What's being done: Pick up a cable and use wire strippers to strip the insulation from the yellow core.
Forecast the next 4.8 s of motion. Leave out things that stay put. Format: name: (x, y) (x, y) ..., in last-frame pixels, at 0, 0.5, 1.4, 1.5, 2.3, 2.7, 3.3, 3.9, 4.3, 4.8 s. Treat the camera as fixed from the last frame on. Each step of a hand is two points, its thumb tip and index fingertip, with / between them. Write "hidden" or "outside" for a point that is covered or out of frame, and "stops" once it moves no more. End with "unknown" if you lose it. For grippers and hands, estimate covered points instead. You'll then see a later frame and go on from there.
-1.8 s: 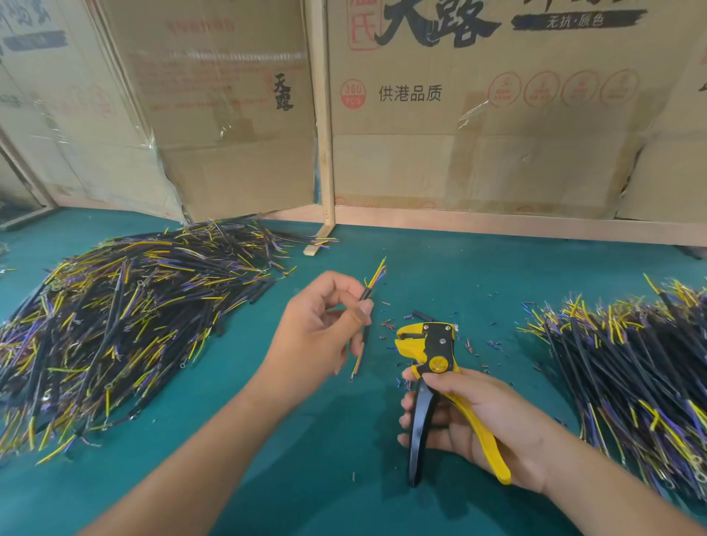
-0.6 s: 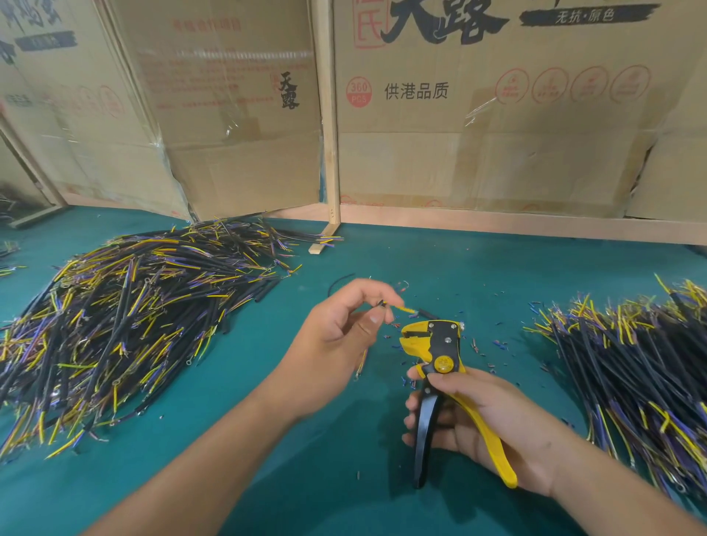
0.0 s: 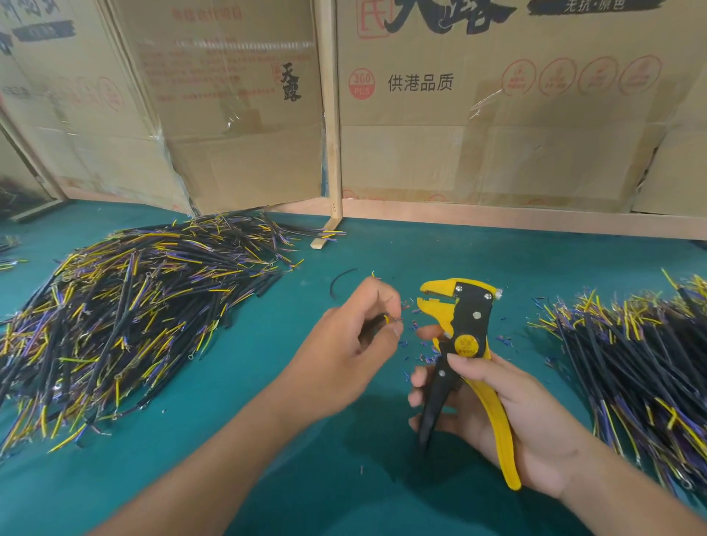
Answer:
yellow and black wire stripper: (465, 353) (465, 360) (469, 375) stops
left hand: (398, 323)/(394, 321) (391, 326)/(394, 318) (387, 339)/(391, 330) (386, 340)/(389, 328) (403, 332)/(399, 315) (404, 327)/(401, 318) (390, 323)/(388, 319) (392, 331)/(393, 321) (397, 330)/(394, 323) (394, 325)/(391, 322)
right hand: (439, 359)/(409, 338) (437, 372)/(413, 381) (442, 393)/(424, 400) (442, 394)/(423, 401) (430, 377)/(420, 399) (433, 364)/(425, 401) (438, 373)/(416, 398) (438, 372)/(431, 405) (440, 378)/(430, 407) (438, 380)/(426, 407)

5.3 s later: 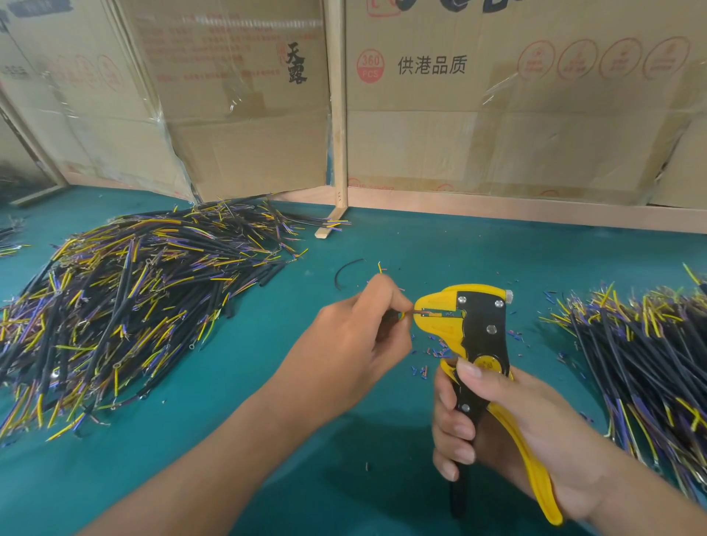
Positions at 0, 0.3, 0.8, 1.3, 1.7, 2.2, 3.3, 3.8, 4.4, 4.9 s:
black cable with colored cores: (389, 317) (389, 317) (386, 317) hidden hidden hidden (379, 331) stops

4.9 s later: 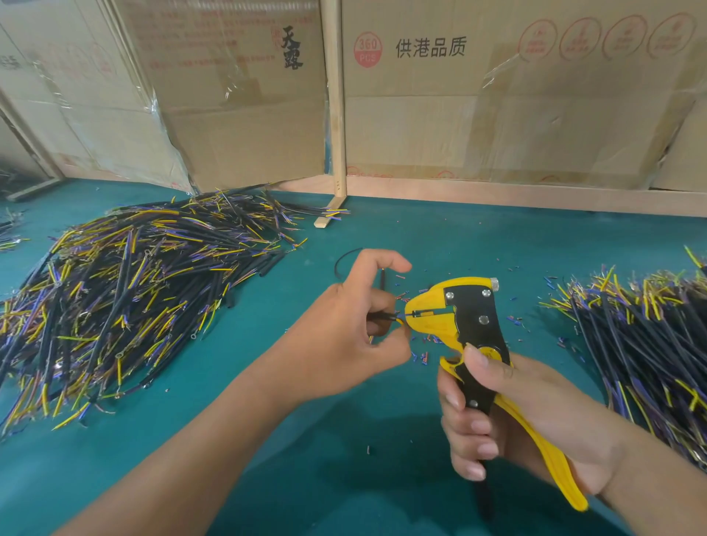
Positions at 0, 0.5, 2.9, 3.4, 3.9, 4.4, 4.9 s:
yellow and black wire stripper: (488, 359) (489, 360) hidden (485, 345) (481, 340) stops
black cable with colored cores: hidden hidden hidden hidden hidden (266, 205) (387, 278)

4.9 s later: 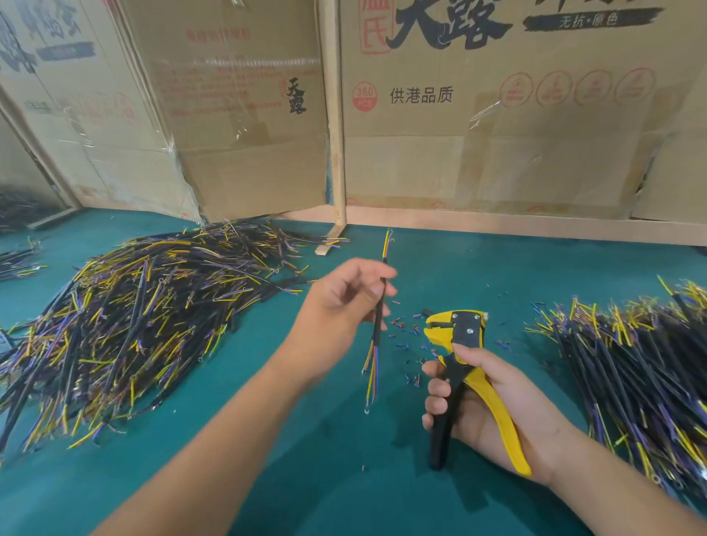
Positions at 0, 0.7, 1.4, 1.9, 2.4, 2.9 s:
black cable with colored cores: (380, 306) (397, 322) (383, 303) (391, 313) (385, 328) (386, 321)
left hand: (376, 285)/(392, 276) (404, 307)/(394, 269) (394, 288)/(408, 292) (400, 306)/(416, 300) (420, 332)/(405, 330) (408, 323)/(402, 316)
right hand: (446, 349)/(419, 374) (444, 350)/(419, 373) (442, 350)/(418, 374) (443, 351)/(418, 374) (442, 350)/(419, 375) (440, 376)/(427, 373)

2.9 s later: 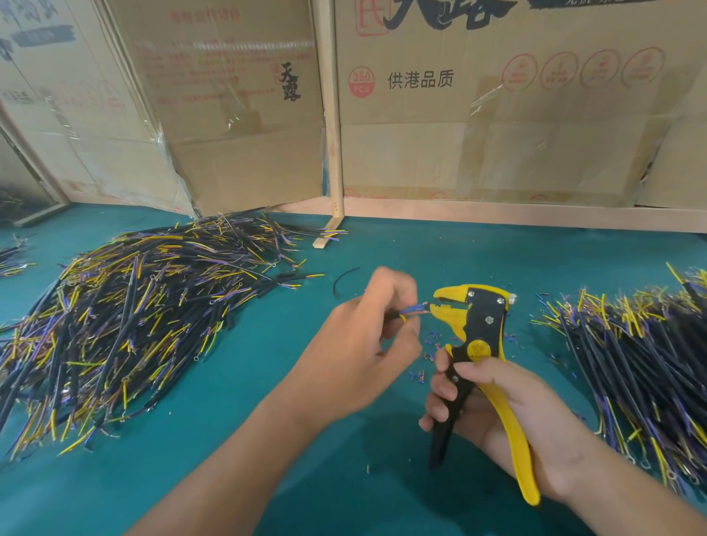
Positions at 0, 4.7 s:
yellow and black wire stripper: (478, 356) (490, 346)
black cable with colored cores: (390, 316) (368, 337)
left hand: (414, 318)/(408, 311) (422, 334)/(424, 325)
right hand: (448, 373)/(434, 370) (460, 337)/(444, 350)

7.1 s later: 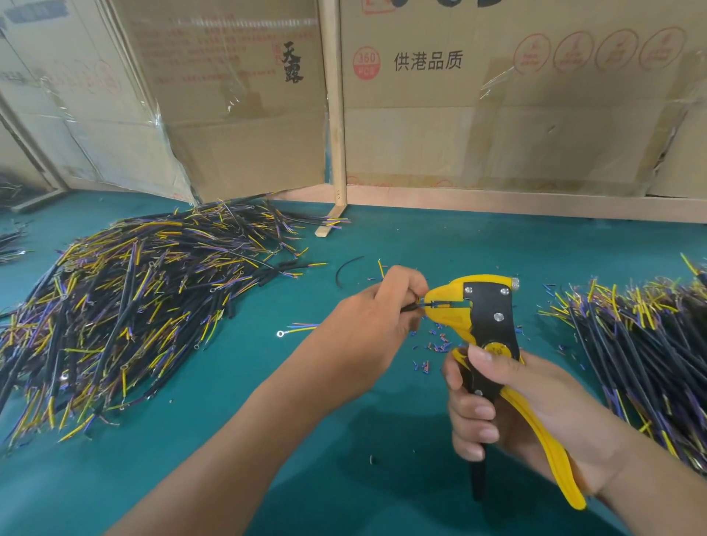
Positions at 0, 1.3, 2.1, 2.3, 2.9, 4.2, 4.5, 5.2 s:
yellow and black wire stripper: (496, 358) (502, 333) (487, 358) (515, 384) (480, 343) (482, 340) (492, 334) (480, 342)
black cable with colored cores: (376, 315) (365, 302) (569, 283) (577, 293) (597, 318) stops
black cable with colored cores: hidden hidden hidden hidden hidden (344, 223) (348, 246) (329, 285)
left hand: (418, 309)/(421, 300) (401, 296)/(407, 292) (583, 222)/(593, 224) unknown
right hand: (465, 358)/(449, 388) (498, 332)/(465, 317) (465, 352)/(449, 344) (480, 332)/(467, 333) (460, 358)/(437, 350) (462, 358)/(437, 346) (472, 345)/(443, 331) (457, 359)/(438, 346)

